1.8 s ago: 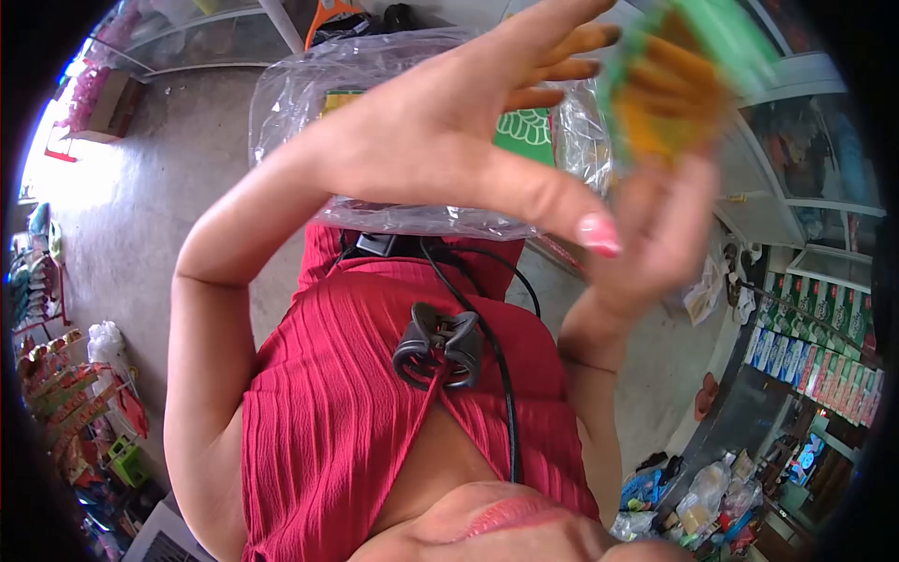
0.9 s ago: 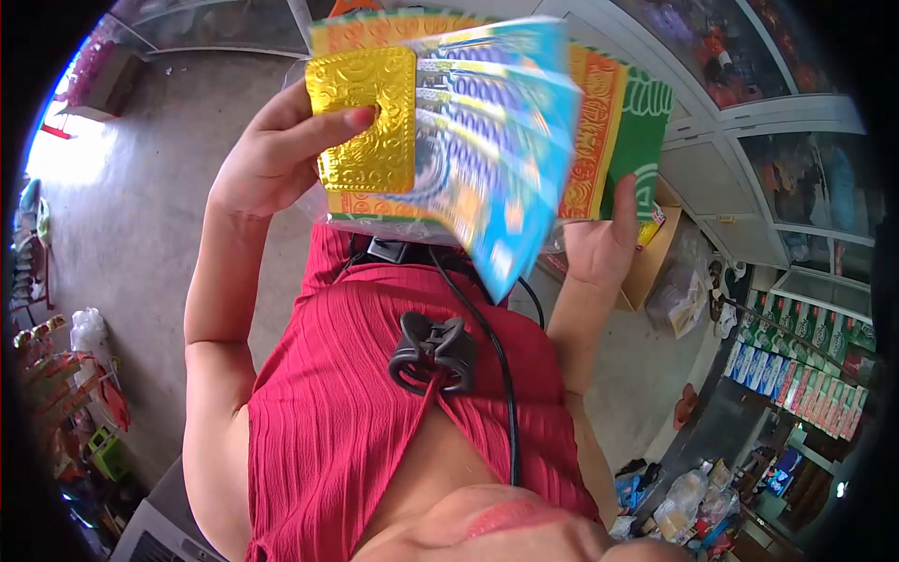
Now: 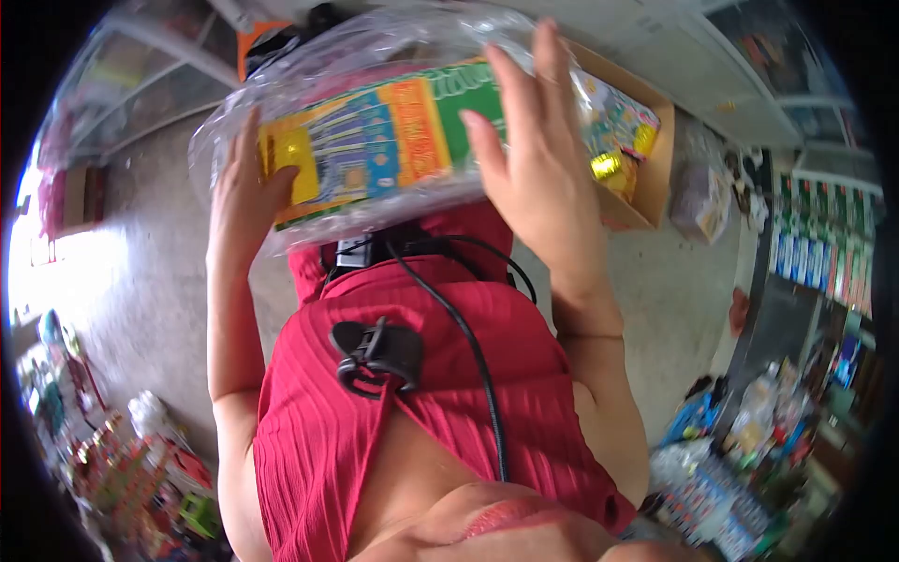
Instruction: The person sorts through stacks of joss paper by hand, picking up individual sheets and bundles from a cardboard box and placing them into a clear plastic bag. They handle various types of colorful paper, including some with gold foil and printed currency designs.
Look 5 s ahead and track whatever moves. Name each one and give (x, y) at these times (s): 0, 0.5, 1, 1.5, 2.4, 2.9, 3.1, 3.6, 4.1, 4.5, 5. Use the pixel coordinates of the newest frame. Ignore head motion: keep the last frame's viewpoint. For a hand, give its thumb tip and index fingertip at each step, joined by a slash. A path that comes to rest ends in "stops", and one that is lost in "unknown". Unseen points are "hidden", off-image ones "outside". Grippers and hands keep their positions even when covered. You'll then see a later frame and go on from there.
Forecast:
clear plastic bag: (391, 129) (382, 143) (391, 147) (432, 127) (294, 230) (388, 167) (378, 165) (403, 152) (399, 151) (397, 149) (403, 134)
yellow joss paper bundle with white sheet and teal notes: (618, 119) (600, 129) (583, 129) (647, 80) (146, 158) (360, 157) (389, 148) (397, 146) stops
yellow joss paper bundle with blue notes: (612, 171) (612, 171) (612, 171) (612, 171) (612, 171) (612, 171) (612, 171) (612, 171) (594, 170) (595, 172) (644, 159)
left hand: (287, 167)/(257, 109) (282, 166)/(235, 106) (287, 187)/(265, 100) (287, 170)/(294, 68) unknown
right hand: (477, 116)/(497, 52) (598, 150)/(615, 153) (595, 168)/(628, 177) (700, 118)/(702, 115) (537, 56)/outside (581, 113)/(580, 67) (579, 115)/(574, 65) (639, 83)/(641, 80) (544, 169)/(554, 165) (544, 168)/(554, 169) (678, 166)/(676, 157)

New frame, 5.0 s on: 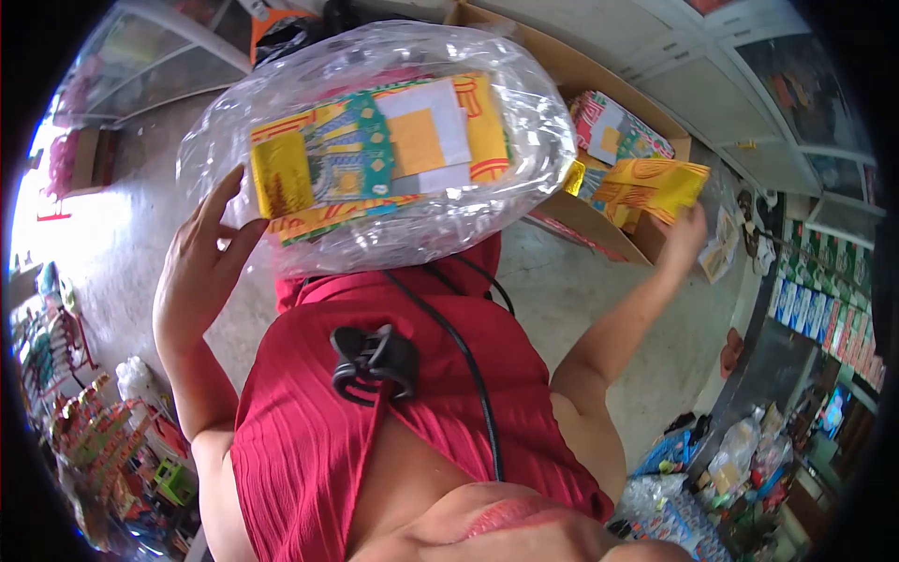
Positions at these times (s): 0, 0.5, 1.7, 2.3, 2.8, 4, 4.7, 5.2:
clear plastic bag: (379, 148) (286, 217) (368, 158) (384, 157) (388, 152) (328, 270) (328, 270) (305, 175)
yellow joss paper bundle with blue notes: (649, 190) (630, 49) (322, 182) (388, 165) (388, 165) (388, 165) (388, 165) hidden
yellow joss paper bundle with blue notes: (583, 183) (583, 183) (583, 183) (583, 183) (602, 193) (752, 85) (256, 121) (358, 150)
left hand: (248, 227)/(238, 167) (219, 172)/(278, 119) (213, 202)/(215, 154) (184, 156)/(173, 126) (190, 174)/(194, 159) (272, 168)/outside (117, 240)/(112, 190) (215, 175)/(189, 116)
right hand: (683, 203)/(683, 193) (826, 266)/(830, 211) (378, 302)/(360, 239) (669, 120)/(661, 110) (552, 181)/(569, 182) (773, 191)/(775, 147) (478, 154)/(661, 49) (506, 138)/(530, 82)

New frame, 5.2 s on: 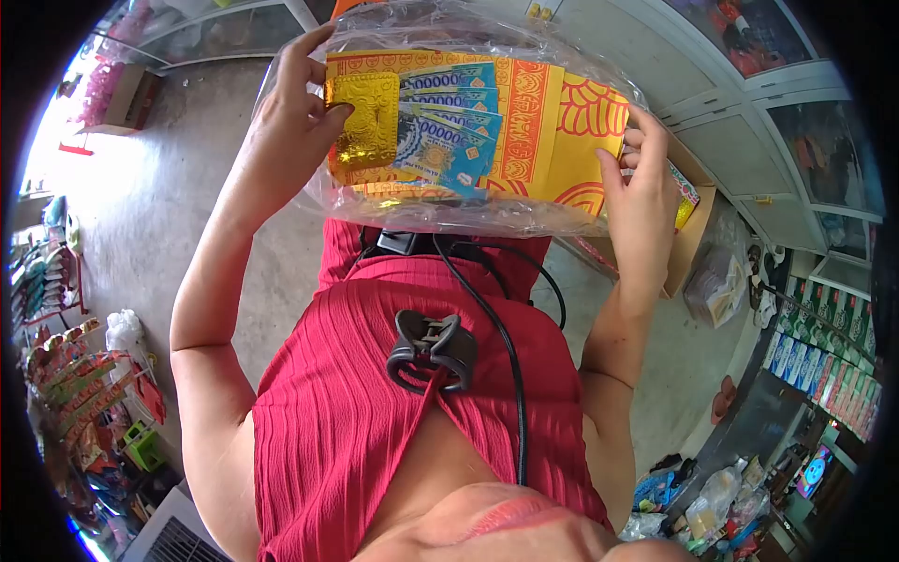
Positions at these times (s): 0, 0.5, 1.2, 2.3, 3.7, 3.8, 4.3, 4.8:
clear plastic bag: (457, 126) (494, 136) (482, 141) (537, 138) (474, 134) stops
yellow joss paper bundle with blue notes: (475, 129) (475, 136) (485, 140) (524, 143) hidden hidden hidden hidden
green joss paper bundle with blue notes: hidden hidden (630, 223) (756, 206) (473, 142) (475, 139) (465, 130) (474, 137)
left hand: (336, 106)/(327, 39) (362, 118)/(375, 73) (341, 217)/(379, 80) (389, 184)/(412, 36) (347, 130)/(370, 111) (349, 124)/(366, 105) (353, 156)/(359, 113) (357, 147)/(374, 105)
right hand: (608, 150)/(637, 111) (659, 152)/(664, 116) (592, 208)/(607, 208) (776, 262)/(776, 244) (638, 146)/(635, 111) (640, 154)/(637, 113) (642, 137)/(647, 80) (639, 128)/(642, 76)

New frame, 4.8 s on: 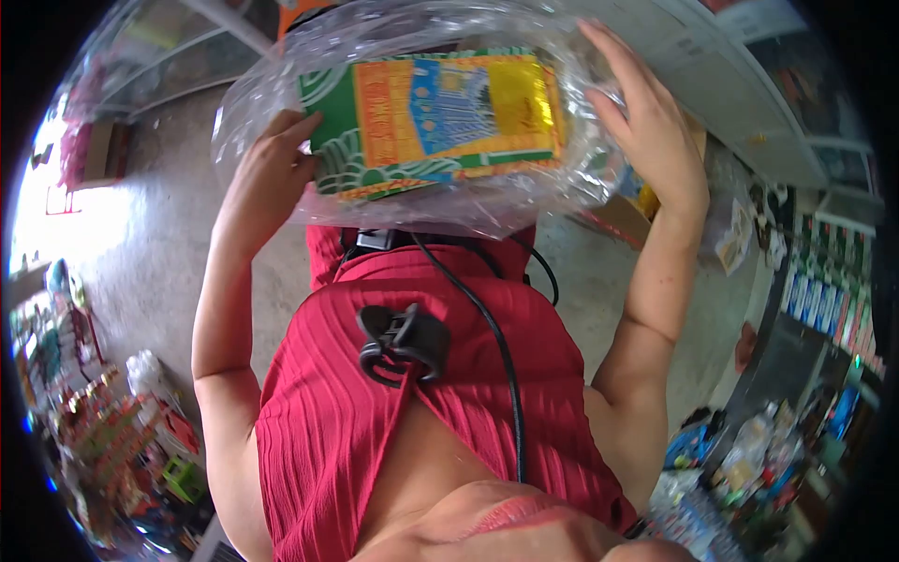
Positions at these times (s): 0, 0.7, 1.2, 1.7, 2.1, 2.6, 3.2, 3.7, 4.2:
clear plastic bag: (421, 124) (435, 112) (435, 115) (434, 116) (444, 105) (409, 127) (409, 127) (397, 104) (410, 112)
green joss paper bundle with blue notes: (428, 124) (430, 110) (422, 116) (425, 117) (435, 108) (383, 193) (383, 193) (383, 193) hidden
green joss paper bundle with blue notes: hidden (616, 180) (613, 185) (621, 183) (668, 184) (763, 53) (280, 7) (387, 155) (417, 116)
left hand: (311, 160)/(320, 115) (387, 172)/(405, 88) (386, 172)/(408, 86) (386, 175)/(406, 84) (388, 167)/(401, 92) unknown
right hand: (596, 80)/(586, 23) (605, 162)/(612, 164) (594, 167)/(618, 171) (585, 169)/(598, 170) (689, 193)/(682, 186) (755, 130)/(753, 77) outside (536, 97)/(554, 48) (567, 106)/(563, 72)

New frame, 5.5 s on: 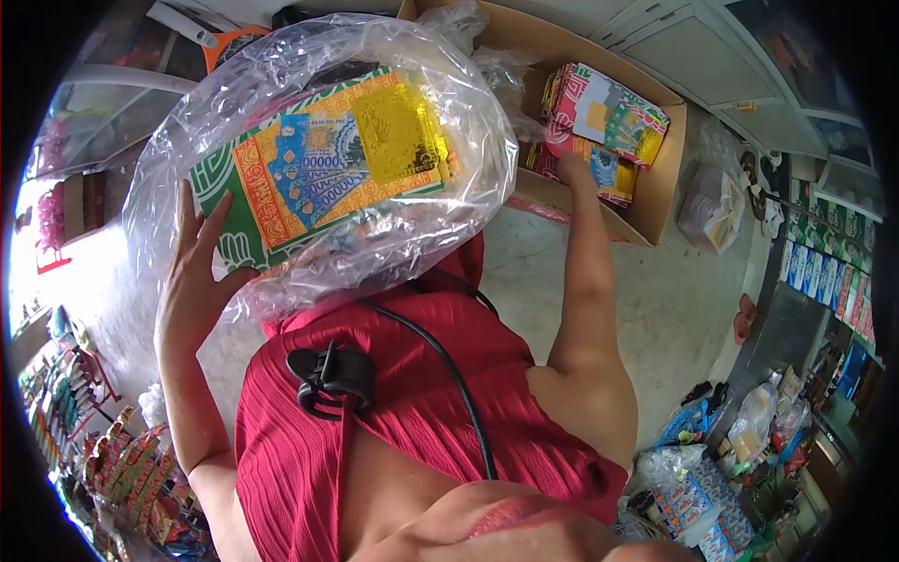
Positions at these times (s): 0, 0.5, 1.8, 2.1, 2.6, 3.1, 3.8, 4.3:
clear plastic bag: (323, 169) (257, 340) (308, 183) (306, 182) (297, 177) (300, 182) (331, 199) (321, 181)
green joss paper bundle with blue notes: (320, 169) (244, 333) hidden hidden hidden hidden hidden hidden
pink joss paper bundle with blue notes: (587, 169) (663, 126) (281, 205) (320, 170) (301, 173) (313, 172) (325, 183) (325, 183)
pink joss paper bundle with blue notes: hidden (575, 198) (575, 198) (575, 198) (575, 198) (575, 198) (575, 198) (591, 166)
left hand: (245, 273)/(227, 191) (306, 311)/(374, 17) (170, 258)/(178, 229) (217, 212)/(183, 169) (202, 254)/(144, 180) (214, 290)/(179, 199) (171, 289)/(121, 200) (185, 335)/(128, 203)
right hand: (557, 165)/(561, 163) (708, 229)/(712, 192) (492, 176)/(506, 117) (529, 181)/(509, 161) (552, 145)/(528, 117) (539, 155)/(511, 123) (556, 138)/(534, 86) (538, 155)/(553, 150)

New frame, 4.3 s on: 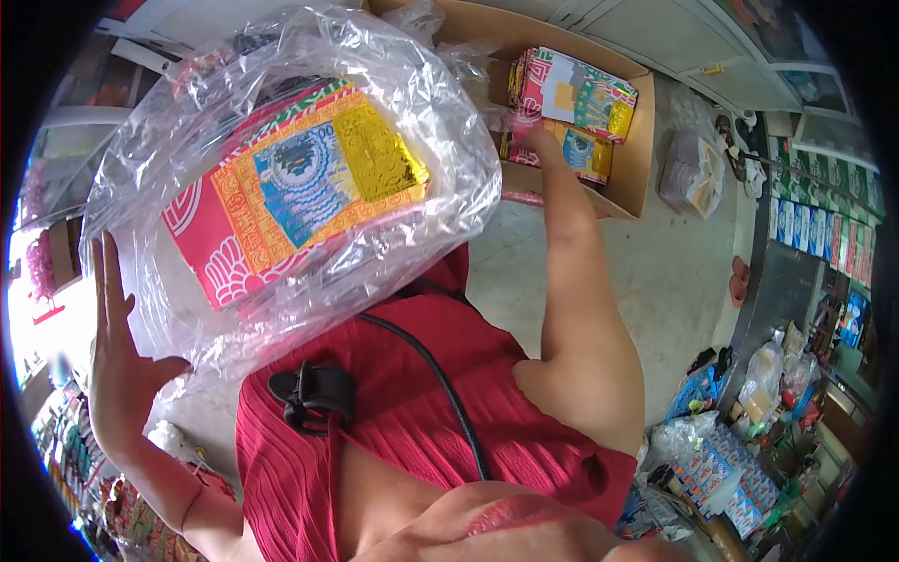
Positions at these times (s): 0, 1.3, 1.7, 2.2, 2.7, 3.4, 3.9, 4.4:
clear plastic bag: (292, 194) (283, 198) (283, 198) (268, 204) (278, 206) (294, 188) (282, 198) (293, 194)
pink joss paper bundle with blue notes: (565, 148) (617, 28) (63, 321) (150, 307) (280, 221) (291, 187) (294, 195) (294, 195)
left hand: (177, 361)/(107, 237) (839, 120)/(575, 20) unknown
right hand: (509, 143)/(524, 136) (664, 195)/(690, 121) (367, 310)/(344, 281) (446, 131)/(466, 69) (506, 151)/(462, 131) (500, 150)/(487, 106) (571, 108)/(566, 105) (586, 116)/(580, 116)

